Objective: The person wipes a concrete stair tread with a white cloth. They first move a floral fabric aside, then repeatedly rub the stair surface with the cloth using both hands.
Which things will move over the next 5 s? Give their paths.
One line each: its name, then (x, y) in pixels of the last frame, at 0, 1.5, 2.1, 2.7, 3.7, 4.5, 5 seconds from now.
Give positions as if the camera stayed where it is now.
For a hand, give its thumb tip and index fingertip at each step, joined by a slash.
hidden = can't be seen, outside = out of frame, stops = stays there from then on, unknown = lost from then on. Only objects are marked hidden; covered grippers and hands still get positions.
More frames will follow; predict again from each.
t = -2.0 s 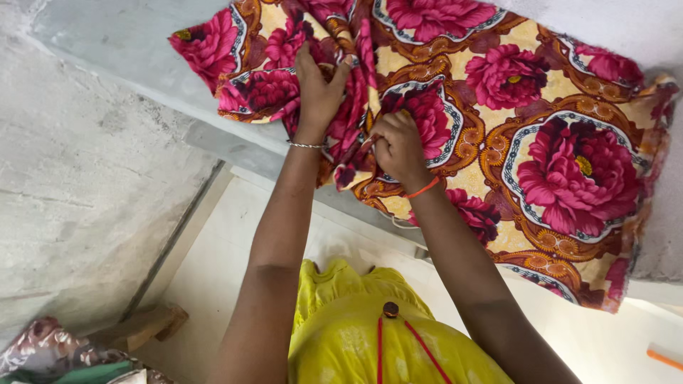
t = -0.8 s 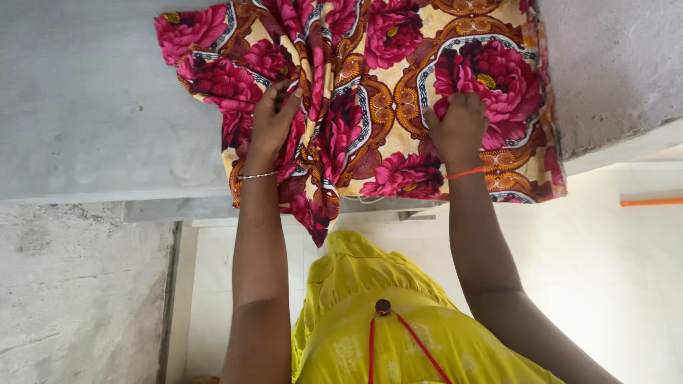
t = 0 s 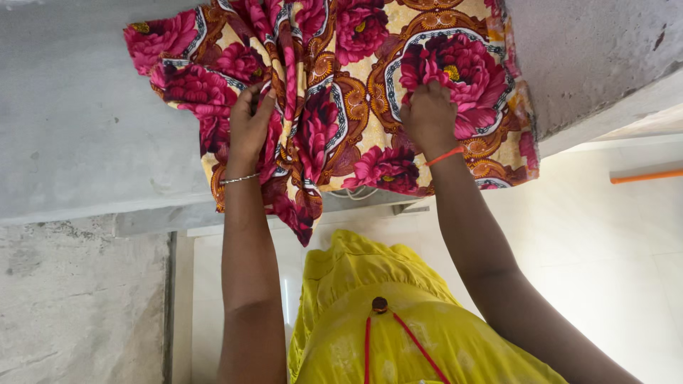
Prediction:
pink and orange floral fabric: (347, 96) (293, 111) (243, 148) (233, 329) outside outside outside
left hand: (273, 93)/(268, 83) (278, 122)/(280, 110) (253, 198)/(233, 178) outside outside outside outside
right hand: (404, 108)/(420, 96) (315, 110)/(302, 95) (267, 203)/(234, 164) outside outside outside outside

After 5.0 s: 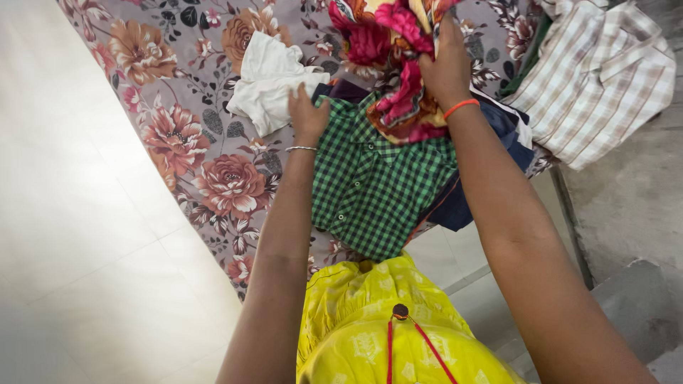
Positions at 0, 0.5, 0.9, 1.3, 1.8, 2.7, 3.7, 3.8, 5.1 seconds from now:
pink and orange floral fabric: (397, 59) (387, 71) (393, 68) (371, 53) (371, 53) hidden hidden hidden hidden
white wiping cloth: (269, 83) (277, 80) (298, 78) (553, 191) outside outside outside outside outside
left hand: (328, 101)/(300, 83) (282, 108)/(268, 109) (295, 91)/(290, 78) (506, 205)/(510, 189) outside outside outside outside outside
right hand: (424, 55)/(444, 12) (418, 97)/(426, 69) (435, 134)/(440, 114) (511, 229)/(581, 202) outside outside outside outside outside

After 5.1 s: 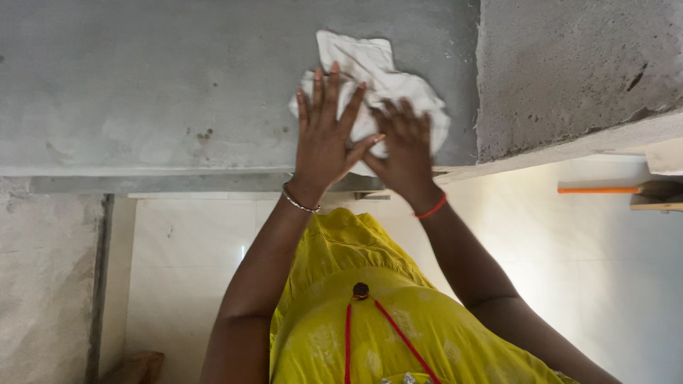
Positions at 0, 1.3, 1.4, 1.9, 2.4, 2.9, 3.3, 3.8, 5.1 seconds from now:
white wiping cloth: (368, 101) (381, 43) (387, 46) outside outside outside outside (281, 34) (420, 57)
left hand: (380, 136)/(360, 81) (381, 128)/(344, 71) (381, 128)/(343, 71) (386, 126)/(343, 68) (383, 125)/(340, 70) (384, 125)/(343, 68) (383, 126)/(341, 69) (365, 117)/(312, 66) (345, 110)/(303, 67)
right hand: (359, 149)/(375, 108) (355, 88)/(384, 42) (364, 86)/(393, 40) outside (381, 10)/outside (344, 25)/outside (388, 8)/outside (296, 89)/(284, 37) (384, 91)/(419, 53)

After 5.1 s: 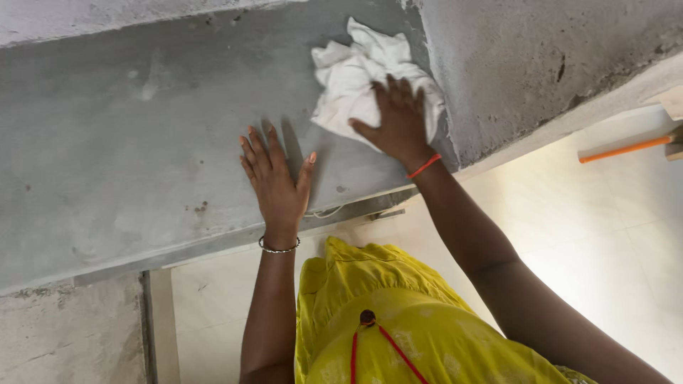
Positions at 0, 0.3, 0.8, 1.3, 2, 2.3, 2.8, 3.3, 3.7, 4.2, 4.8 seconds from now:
white wiping cloth: (376, 87) (349, 142) (351, 114) (392, 118) (364, 125) (364, 72) (378, 34) (272, 63) (244, 151) (283, 132) (367, 130)
right hand: (351, 126)/(375, 84) (338, 191)/(351, 142) (331, 165)/(351, 119) (374, 158)/(393, 114) (360, 168)/(366, 120) (339, 114)/(361, 59) (358, 53)/(380, 7) (260, 89)/(254, 47) (257, 183)/(232, 147) (273, 176)/(271, 125) (359, 167)/(360, 120)

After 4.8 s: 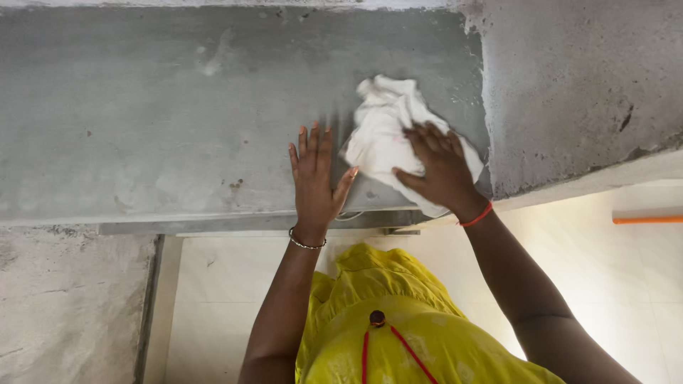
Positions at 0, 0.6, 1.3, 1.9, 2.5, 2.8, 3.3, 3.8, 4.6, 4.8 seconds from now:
white wiping cloth: (406, 141) (352, 158) (344, 145) (367, 139) (353, 44) (277, 57) (284, 37) (172, 106) (288, 103) (238, 128)
left hand: (358, 167)/(327, 128) (346, 164)/(318, 129) (352, 174)/(325, 134) (377, 165)/(367, 114) (363, 131)/(327, 84) (305, 115)/(269, 90) (239, 123)/(192, 92) (199, 129)/(150, 102) (226, 130)/(188, 99) (219, 127)/(182, 98)
right hand: (391, 176)/(401, 131) (346, 196)/(350, 151) (330, 184)/(341, 139) (360, 170)/(377, 129) (336, 66)/(364, 28) (275, 94)/(279, 51) (267, 59)/(293, 16) (185, 138)/(165, 104) (267, 134)/(291, 96) (221, 172)/(229, 128)

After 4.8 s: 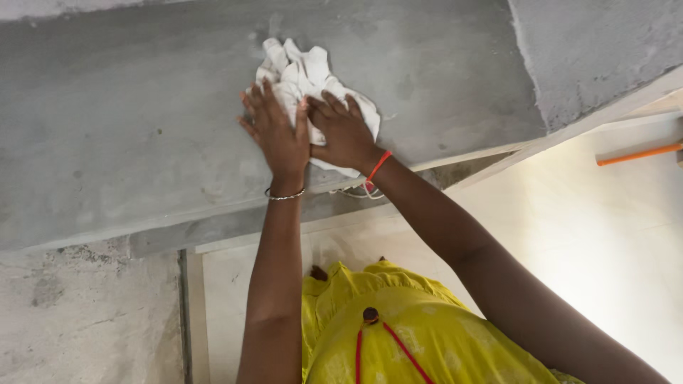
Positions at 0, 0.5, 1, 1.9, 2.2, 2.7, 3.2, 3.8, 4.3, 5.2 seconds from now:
white wiping cloth: (316, 102) (462, 74) (417, 101) (266, 130) (311, 112) (339, 26) (219, 45) (223, 50) (163, 156) (208, 157)
left hand: (305, 101)/(264, 79) (312, 109)/(275, 89) (311, 110)/(274, 94) (250, 136)/(202, 115) (226, 137)/(183, 120) (221, 137)/(187, 124) (225, 134)/(175, 120) (215, 155)/(159, 126) (145, 161)/(97, 132) (164, 159)/(123, 129)
right hand: (303, 149)/(305, 105) (446, 97)/(470, 66) (397, 132)/(420, 95) (264, 179)/(258, 133) (311, 143)/(313, 103) (314, 47)/(348, 7) (204, 74)/(216, 25) (210, 82)/(223, 36) (167, 199)/(158, 150) (204, 203)/(212, 160)

